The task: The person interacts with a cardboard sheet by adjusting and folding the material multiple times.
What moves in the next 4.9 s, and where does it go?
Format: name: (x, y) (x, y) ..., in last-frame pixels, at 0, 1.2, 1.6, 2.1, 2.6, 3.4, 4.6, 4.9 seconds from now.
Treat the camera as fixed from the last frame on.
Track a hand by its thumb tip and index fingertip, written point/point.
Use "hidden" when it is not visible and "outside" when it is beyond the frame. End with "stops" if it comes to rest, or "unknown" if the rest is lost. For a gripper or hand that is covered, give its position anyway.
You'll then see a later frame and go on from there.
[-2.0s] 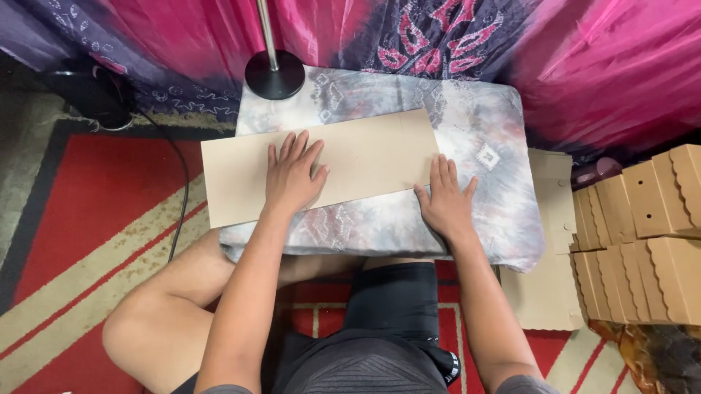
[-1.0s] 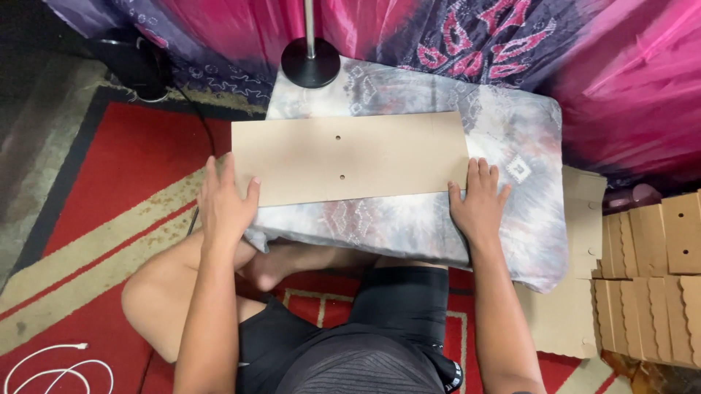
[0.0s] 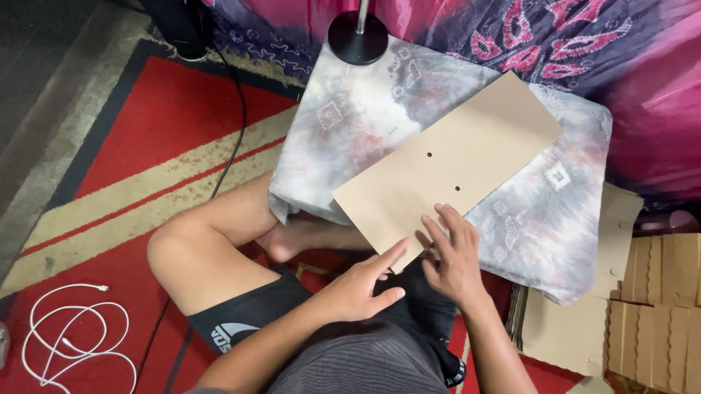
brown cardboard box blank: (449, 170) (472, 169) (475, 172) (473, 178) (473, 179) (479, 172) (492, 169) (491, 166)
left hand: (401, 293)/(408, 236) (394, 173)/(403, 147) (402, 176)/(411, 161) (387, 179)/(407, 181) (385, 202)/(399, 200) (431, 227)/(422, 177) (422, 153)/(419, 138) (437, 165)/(424, 134)
right hand: (428, 250)/(422, 217) (484, 222)/(484, 221) (497, 229)/(493, 217) (505, 246)/(496, 245) (475, 284)/(470, 276) (502, 260)/(513, 247) (551, 257)/(557, 250) (536, 248)/(556, 246)

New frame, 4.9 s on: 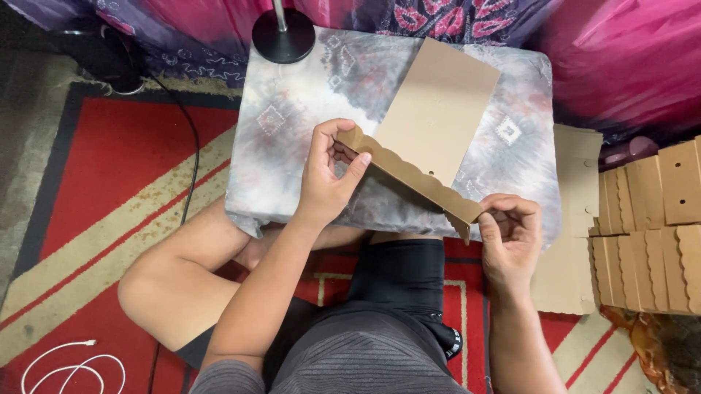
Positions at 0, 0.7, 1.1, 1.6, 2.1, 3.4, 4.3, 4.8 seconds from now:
left hand: (368, 154)/(348, 127) (376, 157)/(349, 124) (378, 159)/(351, 136) (363, 153)/(354, 139) (368, 158)/(368, 171) (410, 199)/(403, 208) (354, 189)/(357, 192) (321, 191)/(335, 198)
right hand: (484, 214)/(501, 208) (476, 215)/(491, 199) (484, 214)/(492, 203) (474, 216)/(477, 212) (475, 212)/(476, 201) (461, 230)/(436, 214) (448, 232)/(440, 233) (452, 238)/(432, 239)

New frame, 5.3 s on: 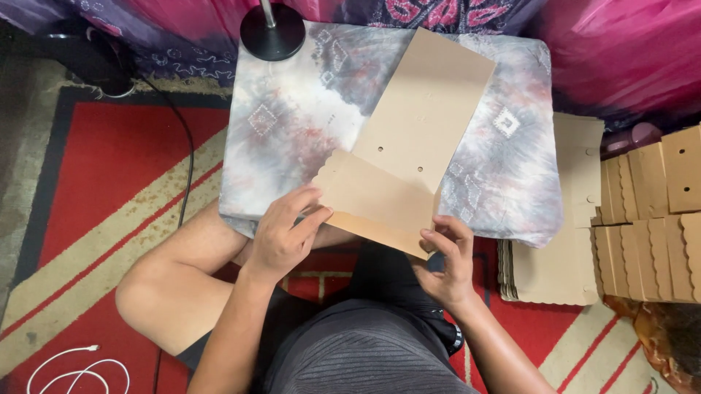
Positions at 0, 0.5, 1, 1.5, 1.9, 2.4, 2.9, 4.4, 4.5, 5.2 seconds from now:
brown cardboard box blank: (403, 153) (403, 150) (403, 151) (401, 152) (398, 153) (398, 153) (399, 154) (400, 157) (401, 156) (417, 138)
left hand: (319, 210)/(330, 210) (316, 208)/(334, 210) (326, 203)/(342, 211) (330, 204)/(347, 209) (328, 202)/(340, 206) (326, 196)/(293, 177) (329, 205)/(325, 191) (340, 219)/(347, 217) (342, 217)/(347, 213) (376, 110)/(378, 124)
right hand: (412, 247)/(424, 231) (420, 232)/(422, 221) (419, 244)/(427, 241) (431, 234)/(406, 225) (407, 240)/(403, 237) (403, 241)/(405, 239) (414, 238)/(399, 232) (412, 245)/(413, 233) (415, 241)/(414, 231) (479, 150)/(470, 154)

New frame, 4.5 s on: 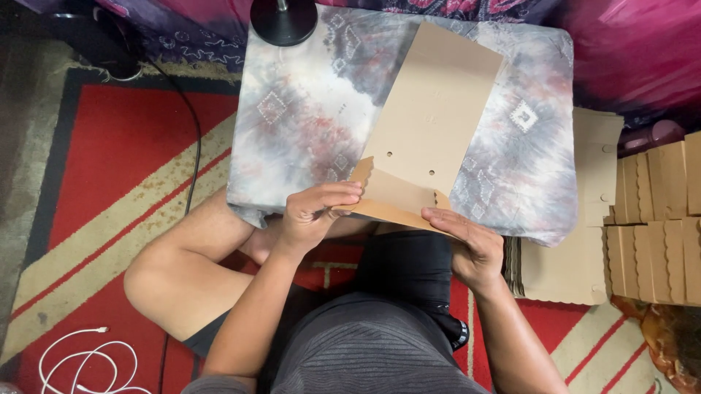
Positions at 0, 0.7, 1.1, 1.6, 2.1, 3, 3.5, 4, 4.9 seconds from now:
brown cardboard box blank: (418, 146) (434, 127) (431, 125) (430, 123) (431, 125) (432, 124) stops
left hand: (355, 207)/(360, 203) (393, 96)/(394, 111) (392, 98)/(393, 91) (394, 110)/(392, 98) (413, 144)/(413, 106) (410, 143)/(415, 106) (412, 143)/(408, 109) stops
right hand: (428, 234)/(428, 223) (498, 141)/(487, 145) (471, 128)/(485, 112) (459, 133)/(465, 116) (435, 150)/(457, 119) (417, 179)/(430, 143) (424, 139)/(437, 106) (433, 114)/(445, 85) (440, 150)/(451, 115)

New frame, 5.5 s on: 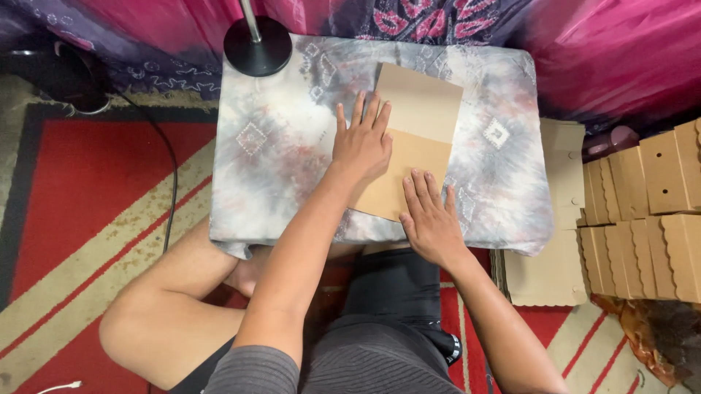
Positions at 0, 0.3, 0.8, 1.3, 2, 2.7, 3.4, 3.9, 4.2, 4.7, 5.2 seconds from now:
left hand: (388, 138)/(387, 105) (381, 174)/(382, 137) (376, 172)/(383, 137) (391, 174)/(399, 140) (374, 153)/(373, 122) (377, 150)/(374, 120) (377, 151)/(375, 119) (376, 149)/(374, 117) (376, 149)/(375, 118) (376, 149)/(374, 116) (375, 154)/(373, 119)
right hand: (401, 215)/(405, 180) (400, 214)/(402, 179) (400, 214)/(401, 180) (399, 213)/(401, 179) (398, 215)/(398, 179) (401, 194)/(397, 161) (395, 222)/(393, 188) (415, 154)/(424, 123) (400, 206)/(396, 173) (402, 175)/(409, 141) (413, 144)/(416, 115)

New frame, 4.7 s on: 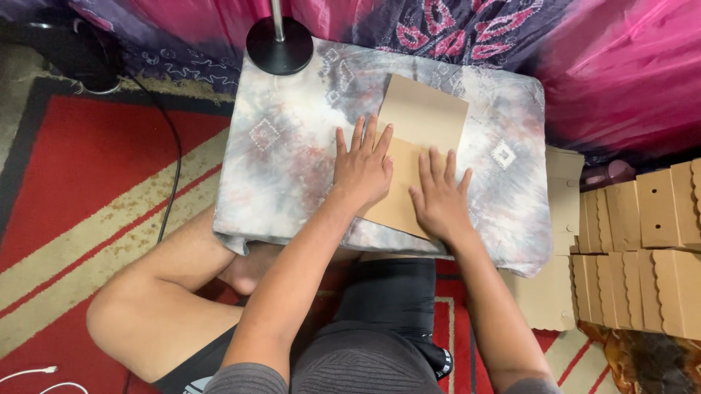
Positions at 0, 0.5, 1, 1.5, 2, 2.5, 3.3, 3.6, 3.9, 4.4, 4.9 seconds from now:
left hand: (389, 160)/(390, 129) (388, 165)/(389, 131) (396, 177)/(404, 146) (389, 210)/(392, 175) (397, 146)/(396, 113) (392, 205)/(402, 172) (396, 159)/(402, 129) stops
right hand: (412, 188)/(421, 155) (424, 159)/(429, 131) (422, 160)/(427, 132) (421, 160)/(425, 131) (421, 162)/(426, 134) (421, 164)/(426, 135) (395, 192)/(405, 160) (418, 148)/(432, 122) (400, 212)/(410, 178) (413, 163)/(427, 136) (421, 163)/(428, 136)

